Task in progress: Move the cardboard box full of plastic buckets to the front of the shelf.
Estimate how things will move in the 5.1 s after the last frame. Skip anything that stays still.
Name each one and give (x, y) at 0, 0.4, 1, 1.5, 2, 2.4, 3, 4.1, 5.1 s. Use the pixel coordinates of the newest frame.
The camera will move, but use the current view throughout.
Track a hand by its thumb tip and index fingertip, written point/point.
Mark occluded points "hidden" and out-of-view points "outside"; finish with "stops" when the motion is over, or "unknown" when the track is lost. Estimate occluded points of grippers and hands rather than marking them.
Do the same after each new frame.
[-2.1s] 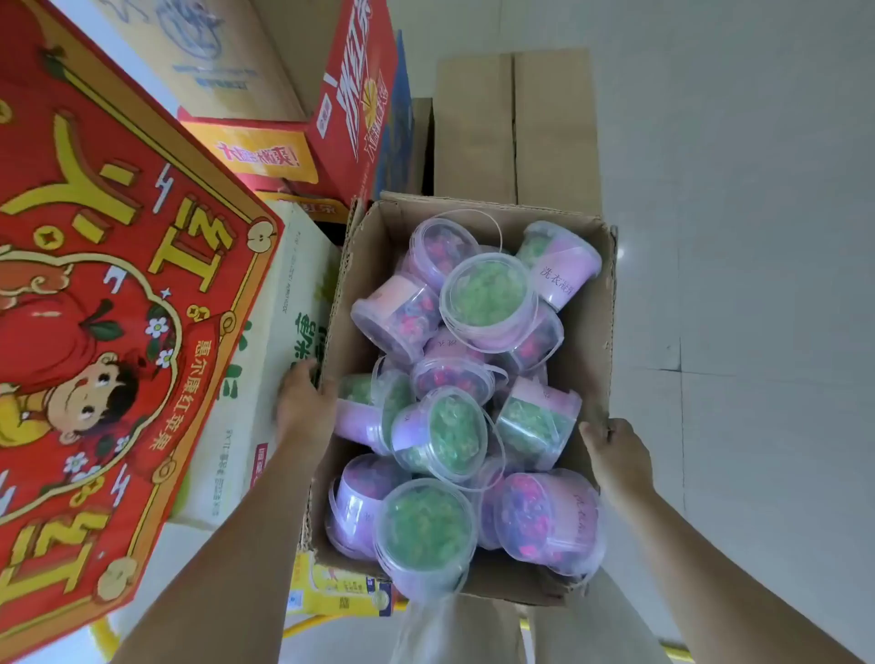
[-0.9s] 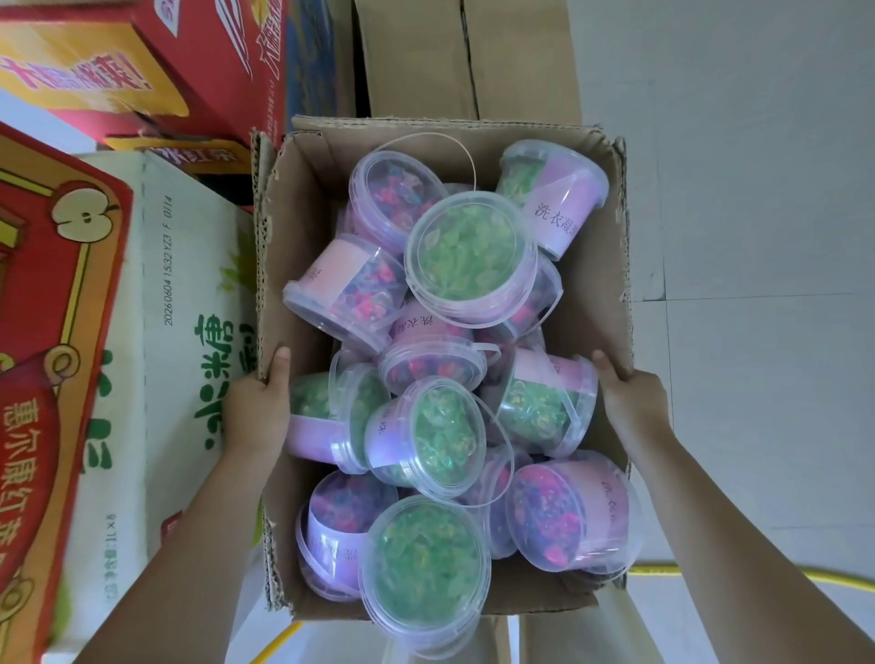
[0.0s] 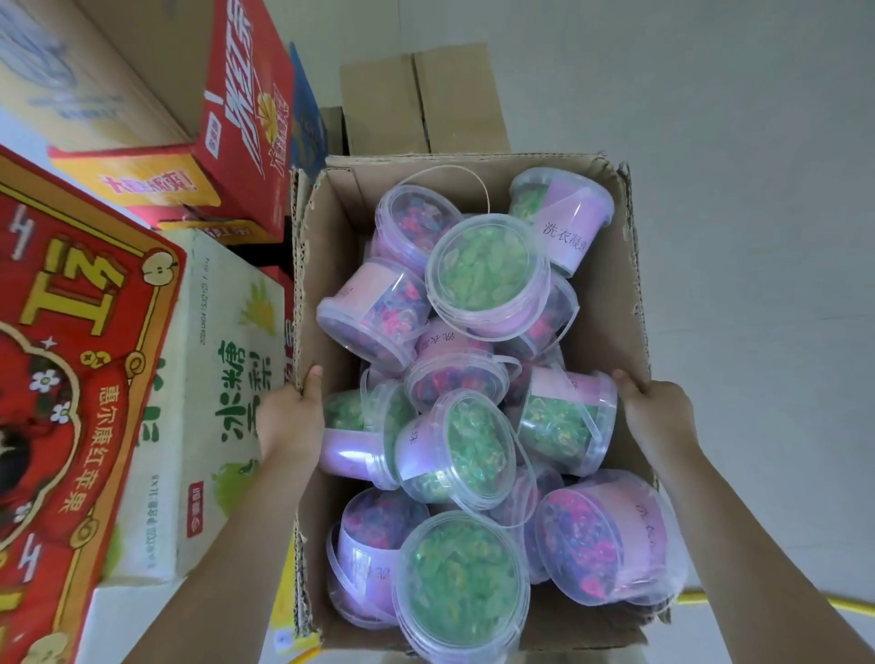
open cardboard box of buckets: (473, 404) (678, 387) outside outside outside outside outside outside outside
left hand: (317, 361)/(310, 403) (486, 335)/(457, 361) (846, 135)/(770, 219) outside outside outside outside outside outside
right hand: (627, 370)/(639, 416) (870, 332)/(866, 389) outside outside outside outside outside outside outside

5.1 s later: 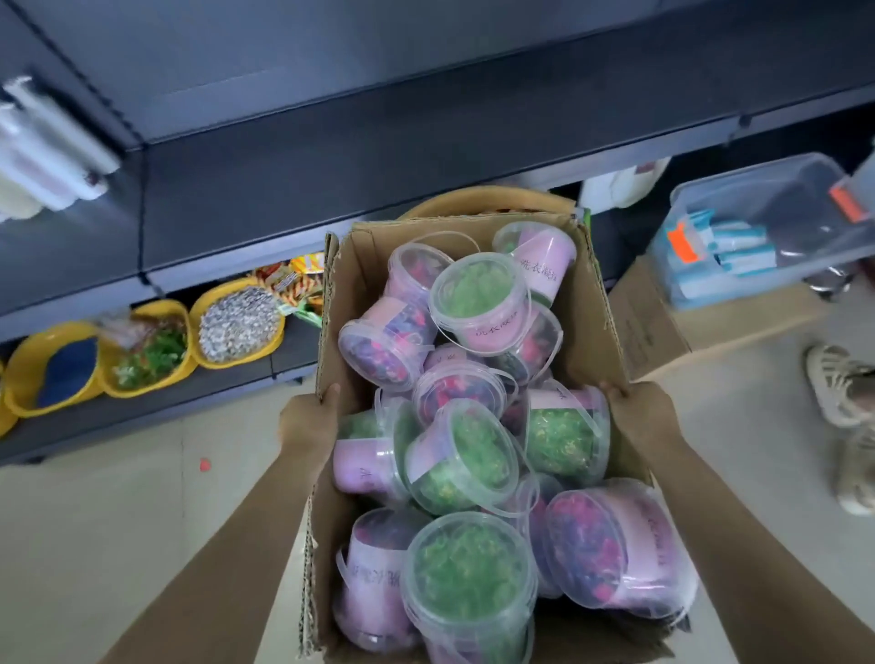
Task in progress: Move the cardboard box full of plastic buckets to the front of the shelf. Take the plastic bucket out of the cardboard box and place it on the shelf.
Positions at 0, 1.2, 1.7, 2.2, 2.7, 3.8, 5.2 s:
open cardboard box of buckets: (476, 431) (467, 390) (481, 369) (480, 361) (484, 358) (480, 356) (500, 350)
clear bucket of green pods: (470, 582) (470, 582) (470, 582) (470, 582) (470, 582) (470, 582) (385, 348)
clear bucket of green pods: (480, 301) (480, 301) (480, 301) (480, 301) (480, 301) (480, 301) (552, 299)
left hand: (329, 380)/(323, 415) (462, 273)/(440, 279) (485, 263)/(461, 266) (475, 260)/(450, 262) (468, 261)/(447, 260) (383, 312)/(389, 326) (356, 366)/(341, 368)
right hand: (606, 380)/(614, 414) (543, 471)/(519, 488) (535, 441)/(507, 450) (526, 428)/(509, 443) (530, 435)/(512, 446) (539, 404)/(542, 400) (529, 323)/(593, 308)

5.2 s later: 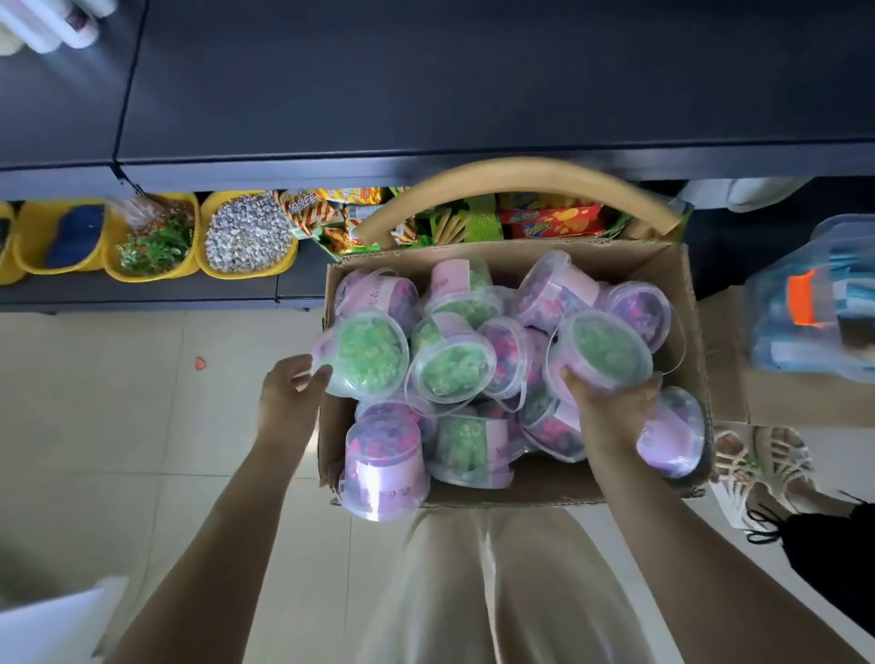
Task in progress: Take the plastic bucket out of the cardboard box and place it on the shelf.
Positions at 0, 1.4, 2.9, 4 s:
clear bucket of green pods: (364, 355) (325, 369) hidden hidden
clear bucket of green pods: (599, 359) (489, 400) hidden hidden
right hand: (559, 368)/(651, 370) (468, 396)/(536, 372) unknown

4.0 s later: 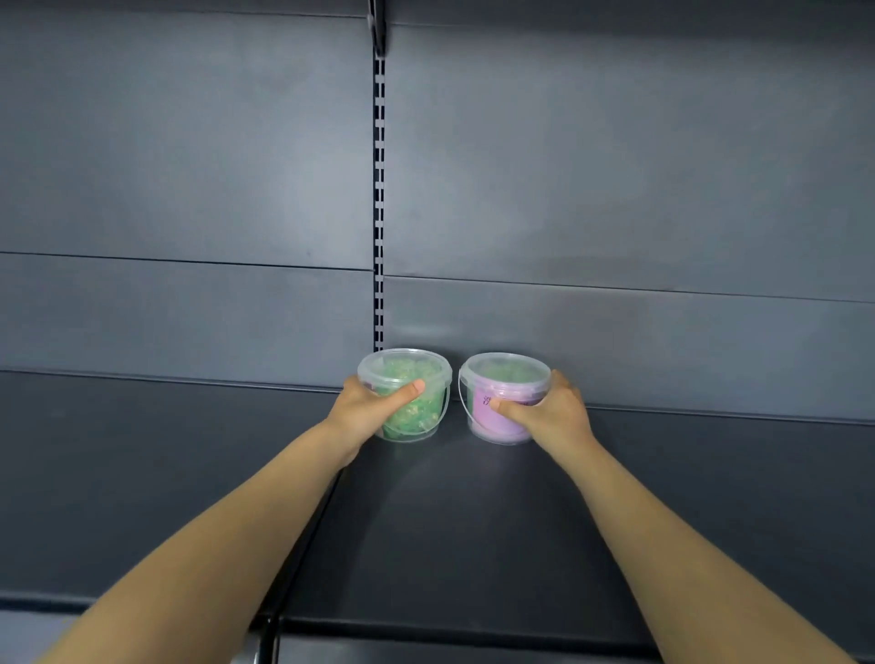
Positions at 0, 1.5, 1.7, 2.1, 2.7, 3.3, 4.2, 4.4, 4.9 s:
left hand: (429, 383)/(406, 376) (369, 420)/(354, 404) (384, 461)/(367, 418) outside unknown
right hand: (488, 405)/(526, 380) (558, 483)/(575, 431) (626, 528)/(639, 460) outside unknown

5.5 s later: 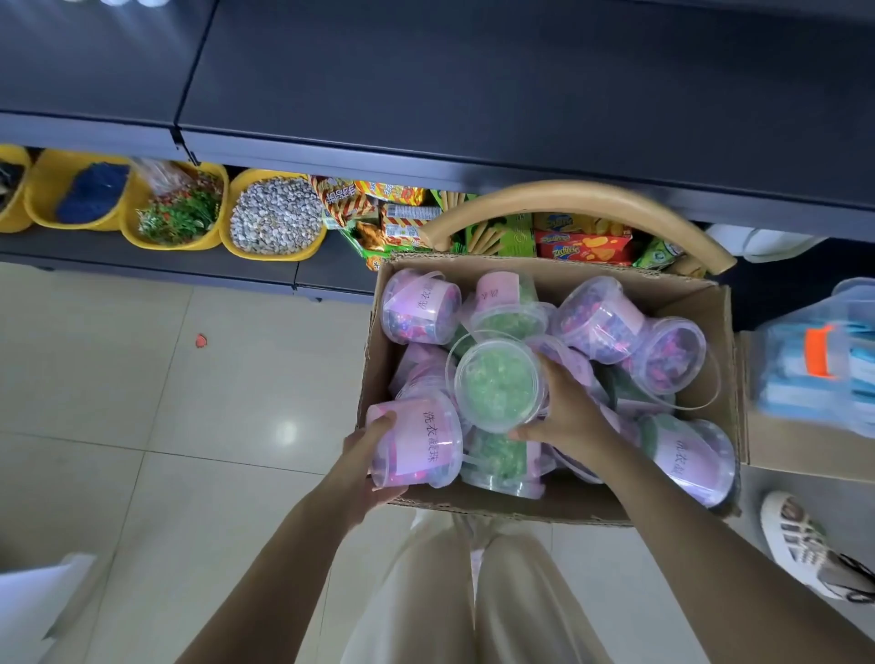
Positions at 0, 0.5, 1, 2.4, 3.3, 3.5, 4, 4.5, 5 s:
clear bucket of pink and blue pods: (416, 441) (401, 417) (416, 369) hidden hidden hidden hidden hidden hidden
clear bucket of green pods: (499, 386) (488, 375) (538, 334) hidden outside outside outside outside outside
left hand: (401, 414)/(399, 418) (375, 407)/(384, 415) (368, 369)/(379, 376) unknown
right hand: (499, 428)/(529, 350) (471, 399)/(518, 356) (534, 341)/(571, 315) unknown

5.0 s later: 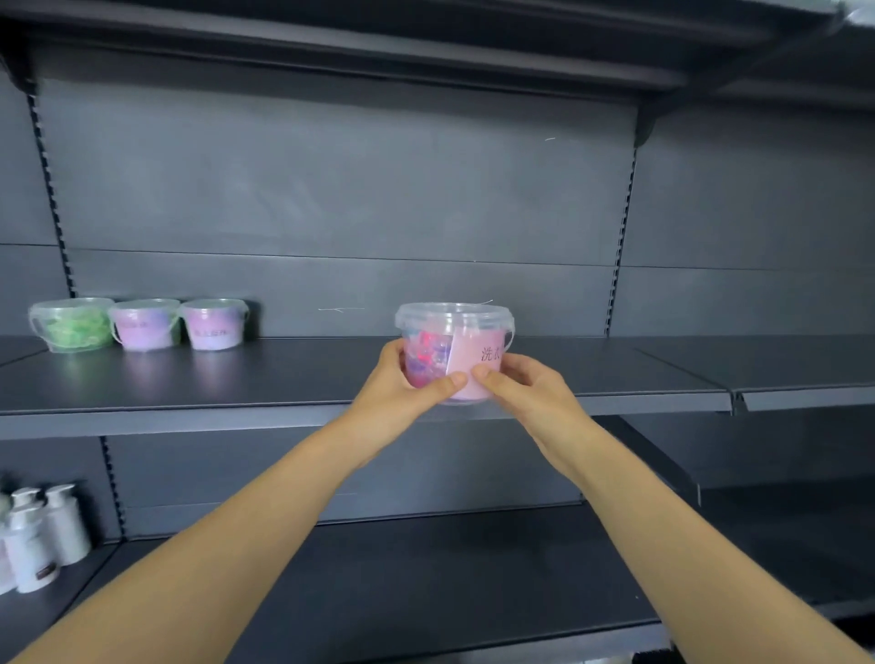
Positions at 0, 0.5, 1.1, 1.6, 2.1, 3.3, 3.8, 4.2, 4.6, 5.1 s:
clear bucket of pink and blue pods: (455, 352) (473, 318) (465, 327) (466, 329) (466, 329) (466, 329) hidden hidden hidden hidden
left hand: (464, 377)/(435, 347) (475, 332)/(457, 318) (463, 340)/(454, 331) (449, 342)/(440, 337) (407, 333)/(399, 318) outside outside outside outside outside
right hand: (472, 363)/(478, 353) (482, 325)/(489, 321) (475, 334)/(487, 337) (477, 346)/(489, 342) (479, 351)/(487, 340) outside outside outside outside outside

